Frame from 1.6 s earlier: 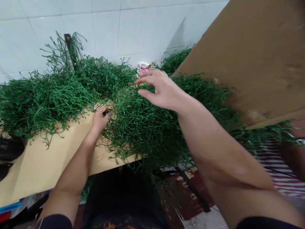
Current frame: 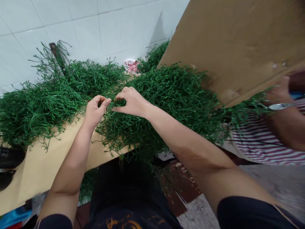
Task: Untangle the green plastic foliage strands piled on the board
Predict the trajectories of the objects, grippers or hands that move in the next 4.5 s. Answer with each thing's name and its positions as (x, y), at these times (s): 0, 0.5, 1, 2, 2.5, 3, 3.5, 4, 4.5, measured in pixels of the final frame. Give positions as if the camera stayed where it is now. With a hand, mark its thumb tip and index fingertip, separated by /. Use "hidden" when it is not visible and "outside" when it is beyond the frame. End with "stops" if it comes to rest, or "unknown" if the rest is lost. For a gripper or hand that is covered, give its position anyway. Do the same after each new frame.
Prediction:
left hand: (112, 99)/(106, 104) (114, 107)/(112, 115) (126, 116)/(120, 129) (102, 120)/(101, 107) (120, 104)/(117, 118) (122, 124)/(117, 116) (110, 101)/(111, 103) (109, 103)/(107, 116) (106, 106)/(108, 110)
right hand: (112, 110)/(115, 102) (121, 98)/(124, 97) (119, 89)/(124, 89) (125, 91)/(128, 84) (120, 88)/(121, 85) unknown

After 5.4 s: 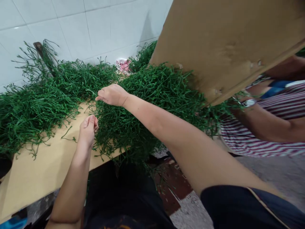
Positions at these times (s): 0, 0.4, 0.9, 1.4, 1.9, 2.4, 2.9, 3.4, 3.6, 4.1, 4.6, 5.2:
green plastic sprig with pale stem: hidden hidden hidden hidden hidden hidden hidden (92, 103) (93, 94) (103, 60) (91, 90) (93, 86)
left hand: (97, 111)/(95, 124) (82, 130)/(82, 141) (95, 108)/(95, 107) (92, 115)/(91, 126) (88, 122)/(89, 133) (94, 122)/(96, 128) (101, 121)/(103, 129) (99, 119)/(101, 128) (101, 118)/(102, 127) (101, 121)/(102, 128) (89, 109)/(86, 105) (98, 113)/(97, 124)
right hand: (93, 100)/(100, 97) (116, 75)/(120, 83) (94, 99)/(100, 103) (89, 101)/(99, 105) (89, 89)/(99, 96) (93, 113)/(98, 115) (94, 103)/(100, 109) (97, 108)/(103, 112) (97, 103)/(99, 109) (108, 74)/(110, 84) (97, 96)/(100, 101) (97, 93)/(100, 98)

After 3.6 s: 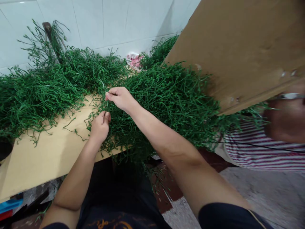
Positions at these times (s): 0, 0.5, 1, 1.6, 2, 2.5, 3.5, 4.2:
green plastic sprig with pale stem: (102, 85) (119, 47) (101, 80) (104, 76) (107, 73) (110, 70) hidden (114, 77)
left hand: (107, 112)/(107, 122) (107, 115)/(107, 123) (97, 101)/(93, 96) (106, 106)/(104, 118) (98, 104)/(98, 115) (90, 107)/(91, 116) (95, 122)/(98, 135) (113, 97)/(112, 95)
right hand: (105, 95)/(107, 102) (121, 64)/(122, 76) (107, 87)/(109, 94) (106, 84)/(109, 91) (102, 79)/(107, 86) (108, 77)/(114, 87) (121, 79)/(119, 85) (113, 88)/(114, 92)

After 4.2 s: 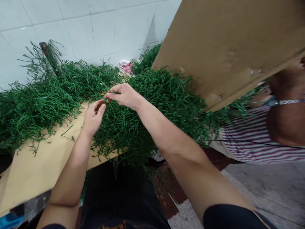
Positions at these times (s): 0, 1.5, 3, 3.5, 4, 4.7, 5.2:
green plastic sprig with pale stem: (104, 87) (131, 50) (107, 111) (107, 107) (124, 89) (118, 103) (102, 99)
left hand: (105, 104)/(105, 102) (107, 108)/(108, 115) (99, 110)/(100, 120) (100, 114)/(100, 121) (100, 126)/(101, 129) (104, 112)/(104, 122) (97, 113)/(98, 122)
right hand: (104, 95)/(106, 99) (109, 66)/(110, 78) (100, 92)/(107, 99) (102, 99)/(109, 102) (117, 79)/(127, 85) (103, 93)/(117, 99) (96, 93)/(104, 96)

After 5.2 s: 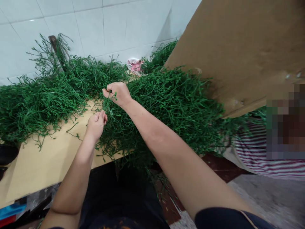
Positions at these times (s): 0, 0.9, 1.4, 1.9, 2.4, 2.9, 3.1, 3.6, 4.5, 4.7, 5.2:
green plastic sprig with pale stem: (110, 97) (116, 114) (110, 115) hidden hidden hidden hidden hidden hidden hidden hidden
left hand: (104, 111)/(105, 121) (94, 106)/(96, 109) (102, 119)/(102, 126) (115, 142)/(116, 150) (102, 106)/(96, 95) (108, 111)/(109, 116) (105, 113)/(108, 116) (102, 115)/(104, 120) (107, 122)/(108, 121) (104, 116)/(100, 107) (111, 107)/(108, 119)
right hand: (104, 90)/(112, 94) (105, 106)/(117, 104) (112, 101)/(116, 104) (126, 83)/(131, 87) (109, 102)/(118, 104) (103, 99)/(111, 107) (106, 93)/(113, 105) (103, 93)/(118, 101) (111, 91)/(122, 101) (111, 92)/(120, 103) (111, 93)/(125, 102)

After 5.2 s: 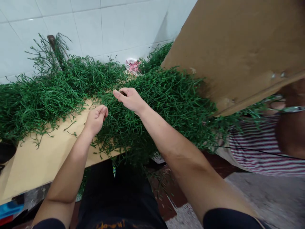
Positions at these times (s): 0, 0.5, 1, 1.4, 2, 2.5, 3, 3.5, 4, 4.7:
left hand: (108, 105)/(105, 117) (105, 118)/(104, 124) (114, 104)/(114, 102) (111, 114)/(112, 118) (115, 109)/(112, 108) (116, 113)/(111, 111) (100, 107)/(101, 110) (103, 112)/(105, 115) (103, 112)/(103, 118) (107, 114)/(107, 123)
right hand: (108, 91)/(122, 100) (126, 66)/(129, 80) (108, 88)/(114, 90) (118, 81)/(119, 88) (105, 86)/(111, 93) (102, 94)/(100, 95) (96, 103)/(101, 99) (102, 101)/(106, 106) (102, 101)/(105, 105) (103, 95)/(107, 101)

